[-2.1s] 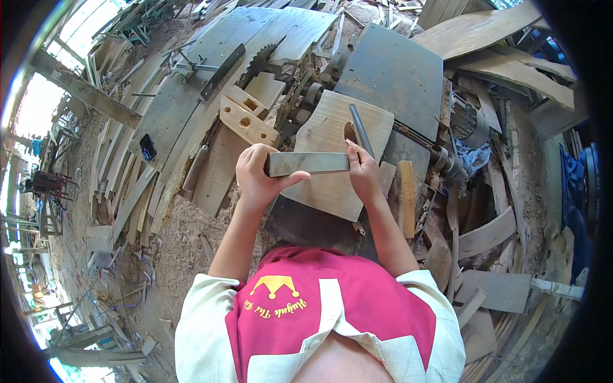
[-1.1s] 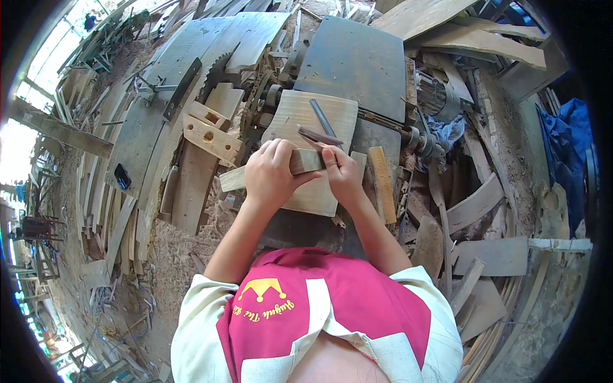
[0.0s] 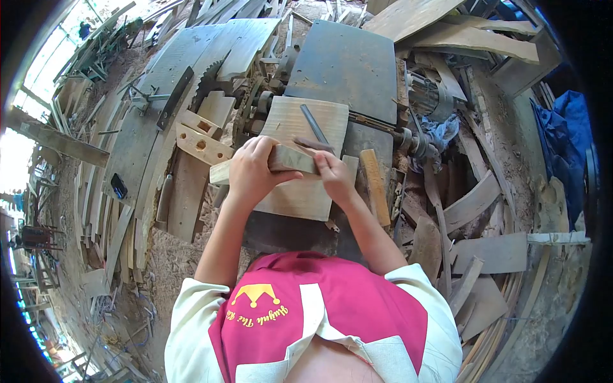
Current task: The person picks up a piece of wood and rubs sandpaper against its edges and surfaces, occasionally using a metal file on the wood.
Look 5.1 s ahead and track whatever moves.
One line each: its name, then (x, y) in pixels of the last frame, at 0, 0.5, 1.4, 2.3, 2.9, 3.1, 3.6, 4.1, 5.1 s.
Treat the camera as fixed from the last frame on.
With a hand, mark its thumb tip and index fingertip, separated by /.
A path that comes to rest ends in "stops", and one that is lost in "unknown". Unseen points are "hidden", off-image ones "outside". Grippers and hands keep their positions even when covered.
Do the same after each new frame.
rectangular wooden block: (272, 163) (264, 163) (265, 174) (277, 153) (270, 149) (272, 150) (277, 151) (296, 150) (302, 151)
folded reddish-brown sandpaper: (314, 146) (313, 146) (319, 152) (322, 143) (304, 131) (313, 144) (319, 157) (342, 136) (345, 120)
left hand: (299, 175)/(274, 150) (286, 173)/(259, 149) (298, 182)/(277, 158) (279, 167)/(257, 152) (275, 166)/(250, 155) (272, 167)/(248, 158) (276, 167)/(252, 158) (307, 160)/(287, 146) (332, 156)/(305, 146)
right hand: (316, 154)/(309, 154) (315, 152)/(310, 153) (325, 152)/(318, 156) (319, 146)/(313, 139) (300, 146)/(294, 135) (313, 145)/(306, 139) (328, 148)/(319, 148) (350, 135)/(345, 122) (342, 140)/(337, 128)

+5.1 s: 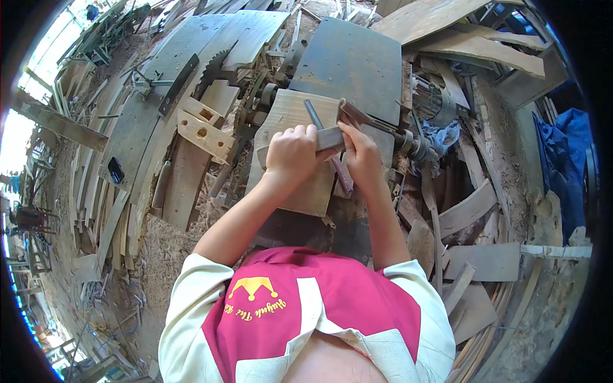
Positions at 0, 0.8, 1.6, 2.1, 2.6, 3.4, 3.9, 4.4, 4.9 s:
rectangular wooden block: (305, 145) (303, 141) (298, 149) (298, 151) (297, 151) (296, 148) (291, 152) (262, 162) (270, 176)
folded reddish-brown sandpaper: (351, 117) (346, 106) (350, 113) (351, 114) (353, 115) (350, 114) (331, 119) (314, 134) (330, 154)
right hand: (346, 136)/(342, 124) (341, 123)/(337, 114) (343, 128)/(342, 121) (342, 127)/(342, 120) (343, 128)/(343, 121) (344, 128)/(342, 120) (336, 134)/(333, 128) (318, 152)/(314, 144) (337, 164)/(332, 162)

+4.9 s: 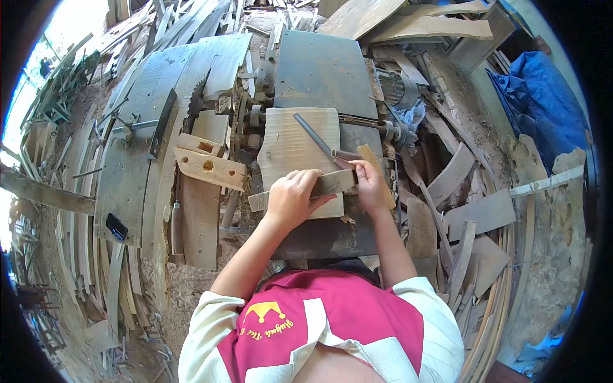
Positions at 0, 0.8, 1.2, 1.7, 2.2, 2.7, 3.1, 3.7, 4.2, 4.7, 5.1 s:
rectangular wooden block: (308, 189) (302, 186) (302, 161) (303, 157) (297, 160) (298, 163) (297, 163) (302, 161) (294, 167) (277, 177) (280, 176)
folded reddish-brown sandpaper: (346, 157) (335, 143) (340, 191) (347, 164) (323, 143) (329, 156) (314, 116) (320, 113) (317, 122) (297, 135) (297, 144)
left hand: (332, 196)/(318, 176) (328, 187)/(312, 169) (302, 174)/(282, 153) (301, 176)/(289, 146) (298, 181)/(286, 152) (296, 185)/(285, 156) (302, 183)/(290, 152) (297, 206)/(282, 179) (289, 201)/(275, 183) (275, 198)/(259, 189) (287, 187)/(266, 179)
right hand: (355, 164)/(348, 164) (348, 161)/(341, 157) (352, 172)/(345, 171) (366, 151)/(359, 146) (327, 149)/(324, 136) (338, 141)/(330, 138) (327, 128)/(320, 120) (333, 112)/(324, 110) (327, 117)/(319, 116) (306, 143)/(299, 142) (304, 161)/(297, 154)

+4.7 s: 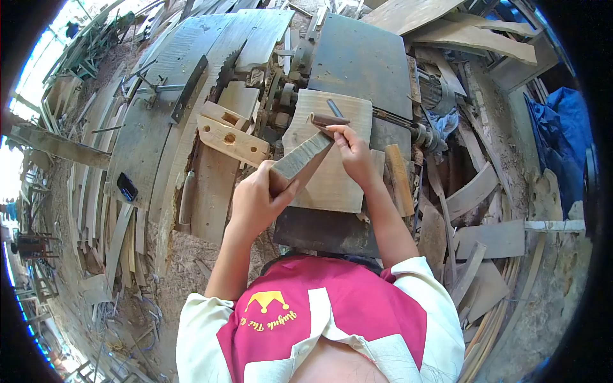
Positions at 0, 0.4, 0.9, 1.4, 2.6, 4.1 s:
rectangular wooden block: (301, 163) (304, 162) (304, 164) (305, 168) (300, 177) (152, 166)
folded reddish-brown sandpaper: (329, 122) (328, 131) (331, 131) (338, 134) (343, 181) (323, 183)
left hand: (295, 185)/(279, 173) (310, 175)/(289, 163) (312, 176)/(294, 161) (309, 182)/(294, 160) (296, 197)/(281, 176) (138, 199)/(143, 187)
right hand: (337, 132)/(330, 130) (332, 151)/(326, 142) (339, 149)/(333, 138) (343, 152)/(338, 142) (351, 161)/(347, 156) (321, 179)/(328, 164)

